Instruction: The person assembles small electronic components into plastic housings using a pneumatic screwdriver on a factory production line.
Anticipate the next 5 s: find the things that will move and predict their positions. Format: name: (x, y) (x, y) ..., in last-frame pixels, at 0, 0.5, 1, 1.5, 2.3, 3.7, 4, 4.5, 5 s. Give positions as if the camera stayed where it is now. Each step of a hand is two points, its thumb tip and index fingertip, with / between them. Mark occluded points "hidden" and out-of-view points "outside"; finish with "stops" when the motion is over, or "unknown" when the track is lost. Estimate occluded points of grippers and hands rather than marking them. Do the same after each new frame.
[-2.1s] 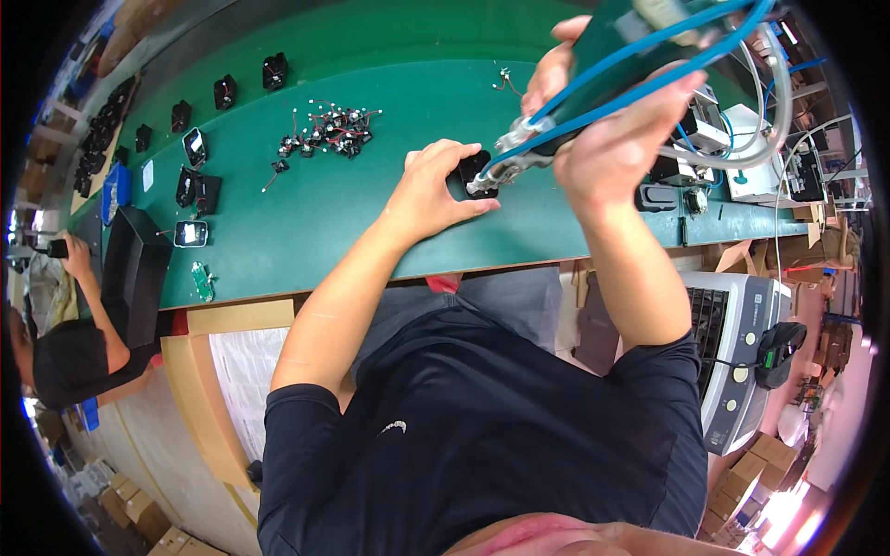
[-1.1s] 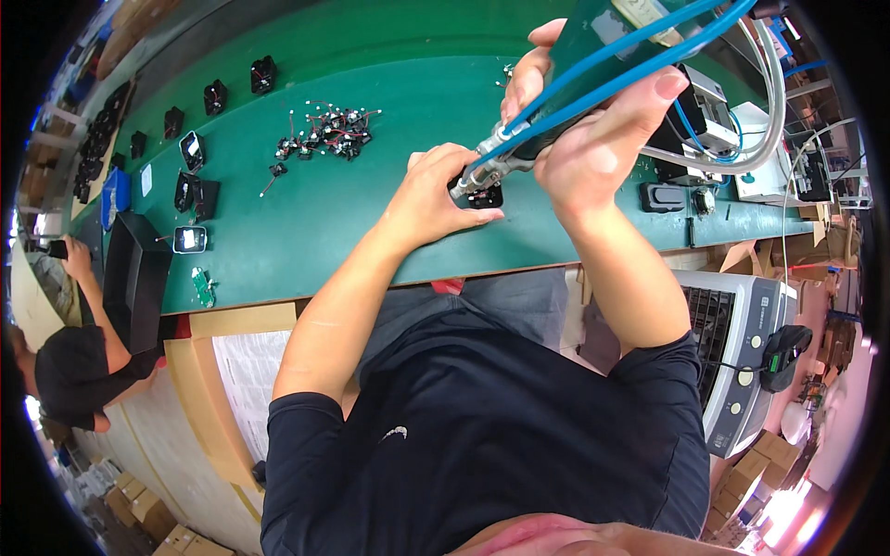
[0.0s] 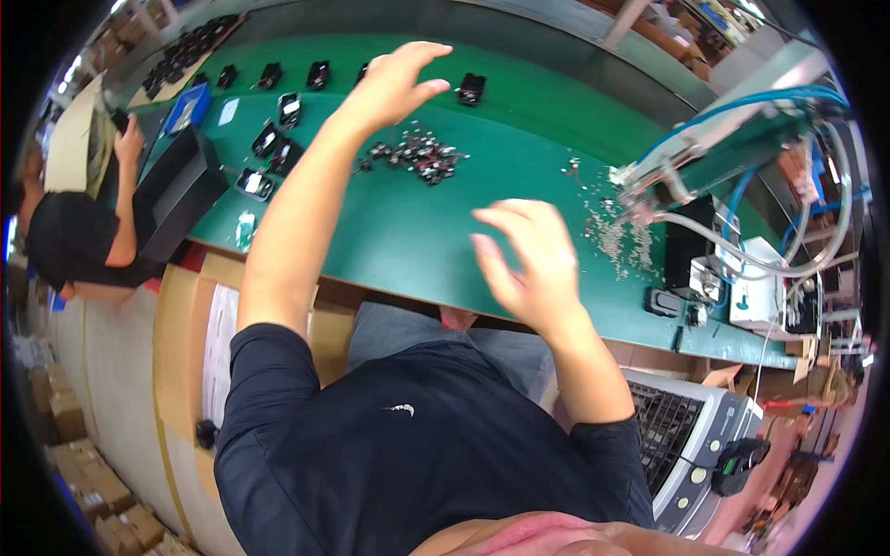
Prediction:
black plastic housing: hidden (246, 424) (246, 426) (255, 417) (481, 270) (506, 282) (519, 236) (512, 232) (522, 232)
small wired electronic component: hidden hidden (438, 234) (433, 240) (500, 278) (499, 290) (517, 242) (510, 241) (517, 238)
left hand: (437, 87)/(445, 52) (219, 426)/(214, 418) (258, 426)/(230, 420) (263, 414)/(238, 406) (489, 307)/(486, 237) (500, 302)/(520, 255) (517, 260)/(535, 215) (515, 257)/(527, 211) (522, 264)/(535, 206)
right hand: (494, 236)/(498, 222) (376, 170)/(374, 167) (443, 234)/(439, 224) (440, 248)/(438, 232) (505, 291)/(510, 283) (505, 298)/(506, 291) (521, 256)/(523, 247) (519, 256)/(518, 251) (567, 247)/(565, 229)

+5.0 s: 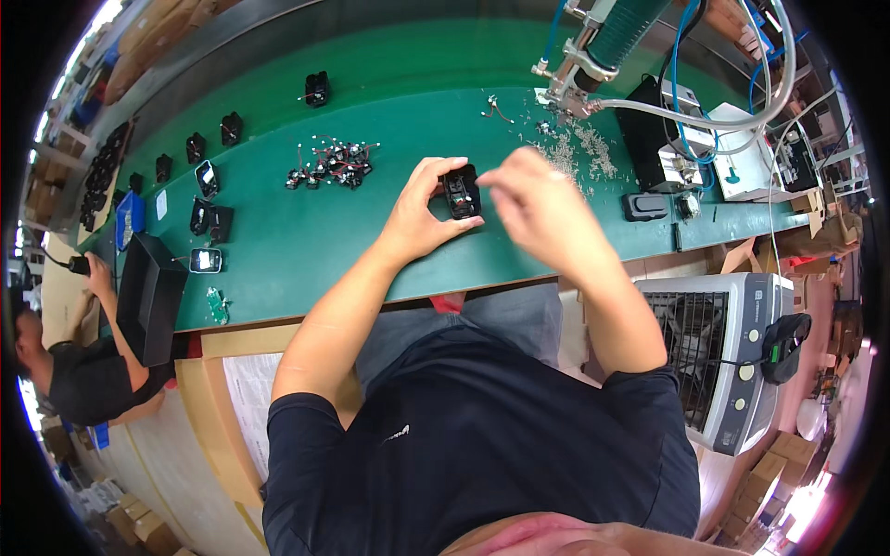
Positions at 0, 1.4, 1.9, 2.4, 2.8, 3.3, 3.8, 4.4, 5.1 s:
green pneumatic screwdriver: (622, 31) (562, 99) (567, 98) (566, 99) (570, 100) (571, 100) (559, 93) (539, 94) (538, 77)
right hand: (510, 190)/(499, 172) (641, 121)/(523, 62) (647, 114)/(529, 61) (643, 120)/(525, 66) (649, 120)/(527, 65) (650, 121)/(527, 65) (635, 117)/(523, 64) (600, 93)/(499, 109) (620, 45)/(510, 23)

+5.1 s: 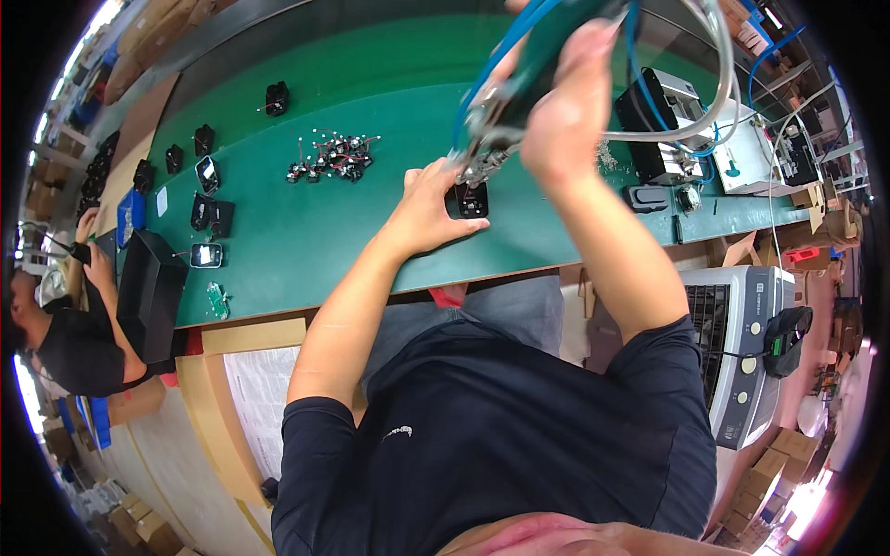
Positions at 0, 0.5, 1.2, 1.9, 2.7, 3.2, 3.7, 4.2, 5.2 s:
green pneumatic screwdriver: (540, 67) (629, 44) (600, 6) stops
black plastic housing: (467, 200) (408, 110) (309, 87) stops
black plastic housing: hidden hidden hidden hidden (272, 482) (272, 477) (259, 398) (481, 209) (494, 195)
small wired electronic component: hidden hidden hidden (308, 147) (420, 182) (462, 205) (462, 207) (503, 221) (496, 205)
left hand: (480, 226)/(472, 168) (397, 92)/(408, 98) (245, 263)/(239, 249) (317, 466)/(310, 463) (282, 481)/(259, 490) (281, 488)/(275, 486) (242, 400)/(237, 383) (498, 179)/(494, 196) (500, 225)/(507, 167)
right hand: (619, 36)/(511, 16) (646, 64)/(657, 37) (349, 197)/(333, 168) (315, 146)/(310, 137) (412, 164)/(415, 169) (492, 209)/(486, 190) (468, 213)/(469, 206) (512, 227)/(515, 219) (499, 212)/(503, 208)

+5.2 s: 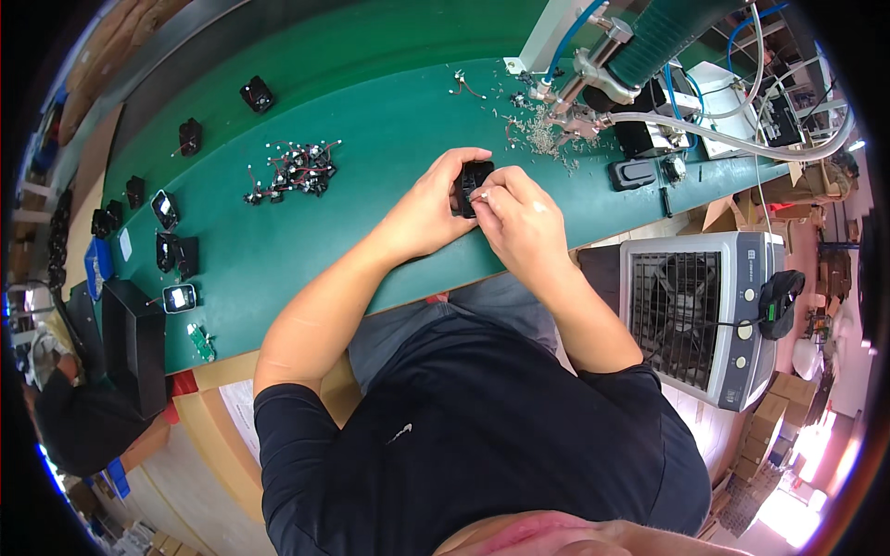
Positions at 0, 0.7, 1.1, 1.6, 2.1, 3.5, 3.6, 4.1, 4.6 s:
green pneumatic screwdriver: (654, 42) (654, 42) (654, 42) (654, 42) (598, 16) (593, 72) stops
black plastic housing: (471, 188) (455, 178) (456, 173) (461, 179) stops
small wired electronic component: (476, 199) (457, 185) (456, 180) (462, 185) (460, 180) (466, 188) stops
left hand: (482, 219)/(483, 155) (470, 201)/(465, 147) (472, 195)/(464, 140) (473, 203)/(469, 147) (478, 204)/(463, 142) stops
right hand: (479, 207)/(485, 203) (463, 193)/(468, 188) (474, 198)/(468, 186) (479, 199)/(474, 186) outside (706, 107)/(543, 20) (701, 107)/(544, 23) (720, 101)/(552, 9) (715, 102)/(547, 16)

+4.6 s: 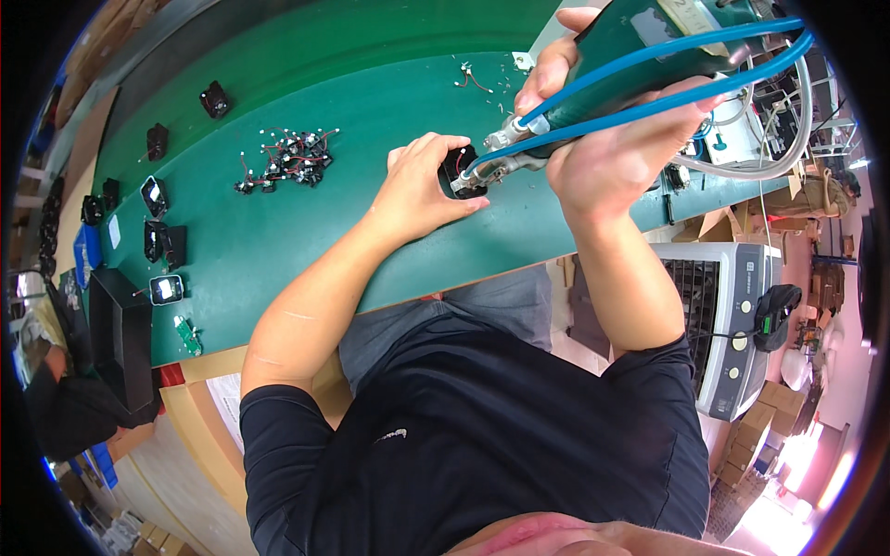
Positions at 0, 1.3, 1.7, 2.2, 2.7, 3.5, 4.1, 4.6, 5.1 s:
green pneumatic screwdriver: (615, 72) (592, 67) (577, 68) (701, 58) outside stops
black plastic housing: (463, 172) (464, 184) (461, 183) (341, 51) (233, 85) stops
black plastic housing: hidden hidden hidden hidden hidden (305, 481) (272, 442) (364, 125) (453, 176)
small wired electronic component: hidden hidden hidden hidden hidden hidden (441, 201) (431, 203) (464, 186)
left hand: (482, 205)/(465, 141) (480, 215)/(468, 153) (478, 214)/(465, 155) (356, 87)/(343, 34) (235, 118)/(216, 85) (312, 484)/(296, 485) (271, 448)/(262, 437) (378, 120)/(377, 89) (472, 212)/(463, 139)
right hand: (739, 118)/(570, 10) (705, 94)/(542, 11) (684, 121)/(512, 32) unknown

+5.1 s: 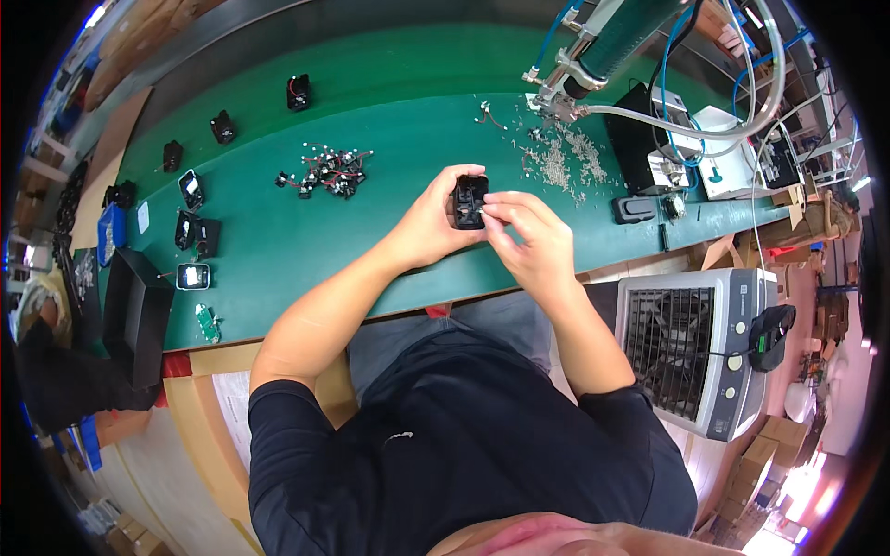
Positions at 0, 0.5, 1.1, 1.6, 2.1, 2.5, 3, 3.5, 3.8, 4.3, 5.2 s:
green pneumatic screwdriver: (615, 44) (615, 44) (615, 44) (615, 44) (648, 98) (577, 104) (574, 112) (570, 111) (553, 95) (585, 77) (536, 102)
small wired electronic component: (480, 208) (473, 216) (467, 213) (460, 206) (458, 200) hidden hidden hidden (464, 215) stops
left hand: (485, 234)/(480, 170) (481, 236)/(484, 177) (478, 232)/(482, 178) (471, 225)/(468, 168) (474, 221)/(460, 159) (479, 232)/(466, 170) (477, 232)/(466, 173) (476, 233)/(465, 174) (475, 235)/(469, 179) stops
right hand: (489, 218)/(493, 210) (480, 229)/(483, 221) (476, 224)/(479, 216) (476, 218)/(473, 201) (709, 67)/(647, 29) (619, 116)/(525, 106) (633, 131)/(532, 67) (621, 141)/(529, 76) (607, 111)/(531, 76) outside (556, 80)/(516, 85)

